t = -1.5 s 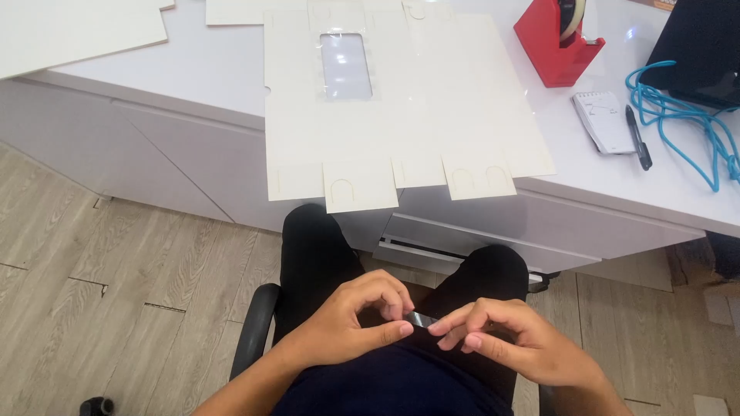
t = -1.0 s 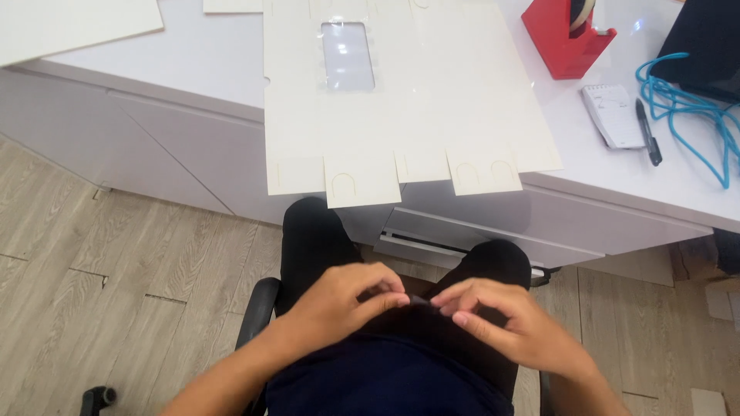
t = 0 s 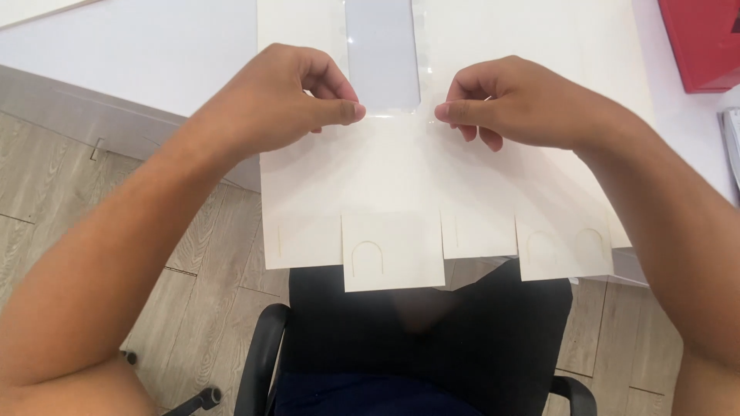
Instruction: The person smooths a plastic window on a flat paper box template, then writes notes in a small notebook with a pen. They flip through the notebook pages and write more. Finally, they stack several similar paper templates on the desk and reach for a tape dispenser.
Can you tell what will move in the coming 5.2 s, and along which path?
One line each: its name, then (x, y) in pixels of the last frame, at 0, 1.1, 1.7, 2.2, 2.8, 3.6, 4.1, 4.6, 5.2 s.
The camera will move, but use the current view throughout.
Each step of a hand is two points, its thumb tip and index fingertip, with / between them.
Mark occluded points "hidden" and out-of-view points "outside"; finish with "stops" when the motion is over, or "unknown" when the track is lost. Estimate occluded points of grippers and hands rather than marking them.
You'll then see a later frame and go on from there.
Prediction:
strip of clear tape: (400, 113) (383, 112) (383, 113) (383, 113) (381, 114) (395, 107) stops
black pen: hidden hidden hidden hidden hidden hidden outside outside (691, 388)
left hand: (361, 109)/(345, 115) (344, 114)/(333, 119) (345, 114)/(332, 119) (346, 114)/(332, 118) (339, 113)/(315, 109) (344, 113)/(317, 110) (343, 107)/(315, 114) (528, 305)/(504, 320) (548, 400)/(555, 378)
right hand: (436, 112)/(468, 136) (423, 111)/(458, 120) (425, 109)/(451, 128) (423, 111)/(448, 128) (426, 108)/(473, 116) (504, 147)/(572, 145) outside outside (656, 398)/(584, 397)

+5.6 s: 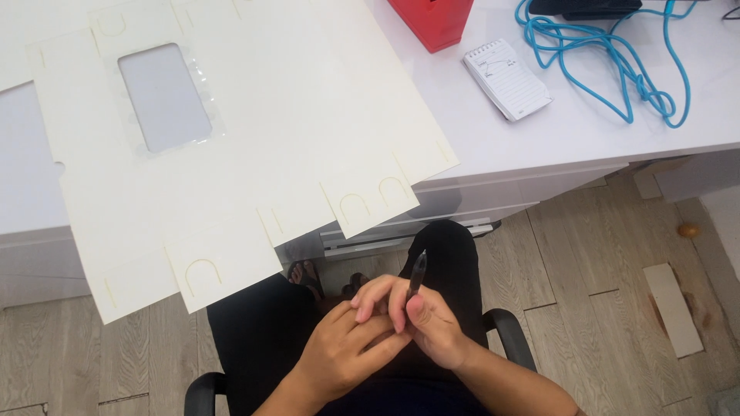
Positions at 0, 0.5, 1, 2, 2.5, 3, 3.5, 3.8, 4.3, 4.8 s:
black pen: (414, 287) (674, 2) outside (530, 107) (572, 82) (589, 95) (538, 105) (584, 95) (587, 98) (579, 106)
small spiral notebook: (506, 79) (506, 79) (506, 79) (506, 79) (506, 79) (492, 95) (485, 110) (492, 118) (492, 116) (493, 123)
left hand: (403, 326)/(409, 329) (395, 331)/(408, 326) (353, 335)/(349, 340) (396, 334)/(405, 329) (430, 139)/(438, 131) (455, 110)/(465, 95) (450, 106)/(459, 80) (455, 97)/(457, 93) (457, 108)/(460, 97) (450, 95)/(459, 101)
right hand: (417, 301)/(403, 333) (641, 7)/(645, 10) outside (513, 111)/(497, 123) (589, 72)/(566, 67) (582, 76)/(543, 78) (507, 98)/(522, 85) (572, 72)/(560, 70) (583, 75)/(555, 70) (563, 82)/(543, 75)

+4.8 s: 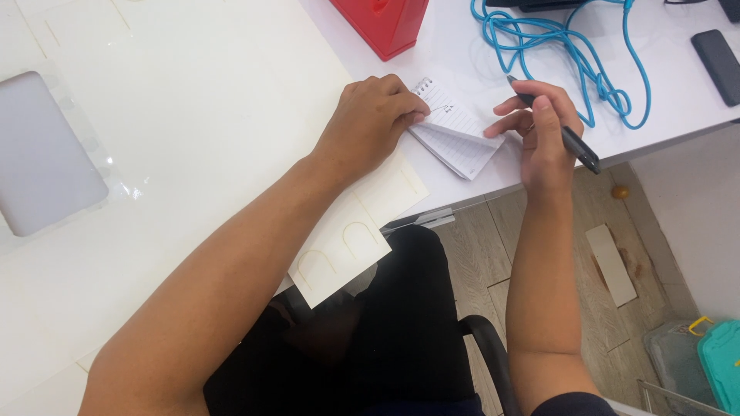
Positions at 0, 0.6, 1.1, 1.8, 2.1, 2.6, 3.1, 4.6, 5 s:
black pen: (555, 125) (569, 121) (572, 116) (509, 152) (594, 156) (578, 137) (523, 100) (510, 94) (531, 76)
small spiral notebook: (457, 129) (461, 135) (458, 135) (461, 138) (529, 108) (507, 116) (462, 130) (455, 130) (462, 126)
left hand: (413, 112)/(423, 117) (428, 119)/(422, 124) (417, 103)/(406, 108) (404, 64)/outside (433, 90)/(440, 87) (443, 121)/(464, 88) (426, 136)/(440, 113) (427, 130)/(429, 96) (428, 128)/(436, 108)
right hand: (539, 99)/(514, 87) (570, 97)/(532, 86) (566, 93)/(537, 79) (453, 166)/(479, 134) (574, 129)/(571, 99) (557, 88)/(491, 73) (498, 86)/(493, 46) (439, 101)/(452, 99) (462, 77)/(475, 73)

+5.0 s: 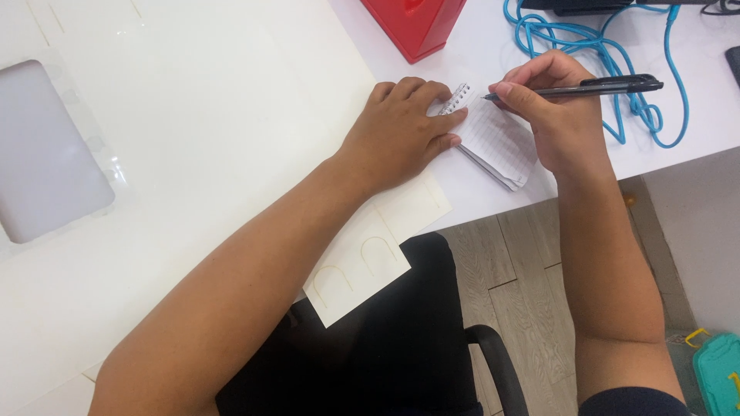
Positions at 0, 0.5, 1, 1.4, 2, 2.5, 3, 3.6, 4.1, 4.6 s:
black pen: (573, 90) (574, 111) (545, 117) (545, 117) (541, 114) (545, 111) (548, 109) (554, 107) (550, 102) (550, 101)
right hand: (496, 85)/(511, 82) (489, 109)/(504, 109) (473, 119)/(482, 117) (471, 119)/(482, 118) (472, 114)/(481, 113) (474, 109)/(484, 109) (479, 105)/(490, 105) (483, 100)/(492, 101) (482, 99)/(494, 99) (483, 94)/(494, 96)

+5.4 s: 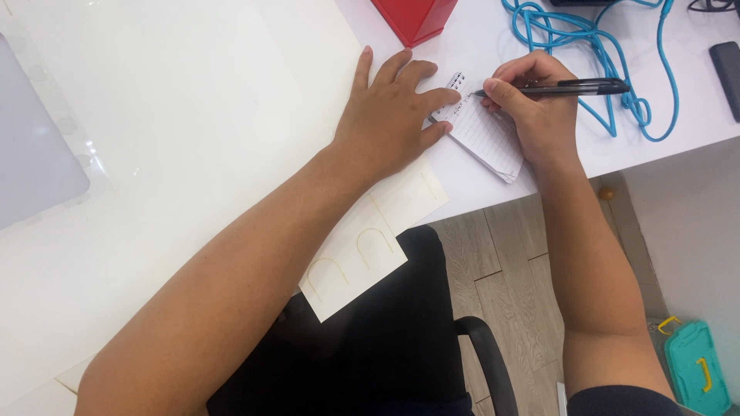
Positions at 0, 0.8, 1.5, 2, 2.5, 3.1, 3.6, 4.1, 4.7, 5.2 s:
black pen: (552, 89) (602, 130) (513, 182) (624, 161) (576, 134) (547, 110) (534, 112) (534, 111) (538, 107) (542, 103)
small spiral notebook: (480, 128) (488, 129) (473, 124) (517, 113) (488, 118) (478, 133) stops
left hand: (448, 125)/(456, 98) (442, 97)/(441, 105) (440, 119)/(446, 79) (483, 119)/(478, 43) (464, 113)/(458, 66) (439, 119)/(450, 100) stops
right hand: (482, 81)/(494, 84) (580, 85)/(559, 73) (469, 186)/(487, 119) (577, 109)/(540, 91) (532, 102)/(529, 76) (465, 115)/(480, 109) (460, 116)/(465, 111) (462, 112)/(465, 108) (463, 108)/(468, 107) (469, 97)/(475, 96)

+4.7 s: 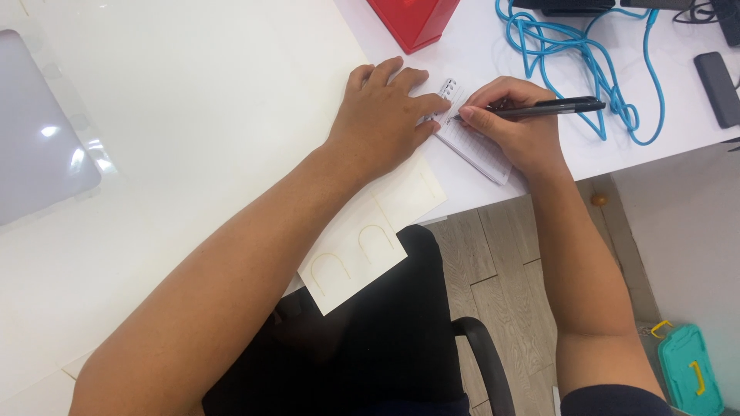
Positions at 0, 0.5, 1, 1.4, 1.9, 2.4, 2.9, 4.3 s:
black pen: (531, 111) (534, 107) (533, 105) (535, 106) (544, 99) (591, 119) (593, 129) (585, 136)
small spiral notebook: (471, 135) (473, 136) (471, 136) (473, 136) (473, 134) (478, 136) (474, 143) (486, 137)
left hand: (436, 123)/(446, 105) (434, 123)/(445, 105) (435, 122)/(445, 105) (435, 122)/(446, 105) (433, 123)/(444, 107) (440, 132)/(447, 97) (436, 131)/(439, 119) (438, 126)/(436, 109)
right hand: (459, 112)/(464, 110) (465, 101)/(471, 100) (465, 99)/(471, 100) (466, 96)/(473, 98) (482, 92)/(494, 96) (582, 80)/(547, 84) (575, 85)/(539, 90) (564, 89)/(542, 92)

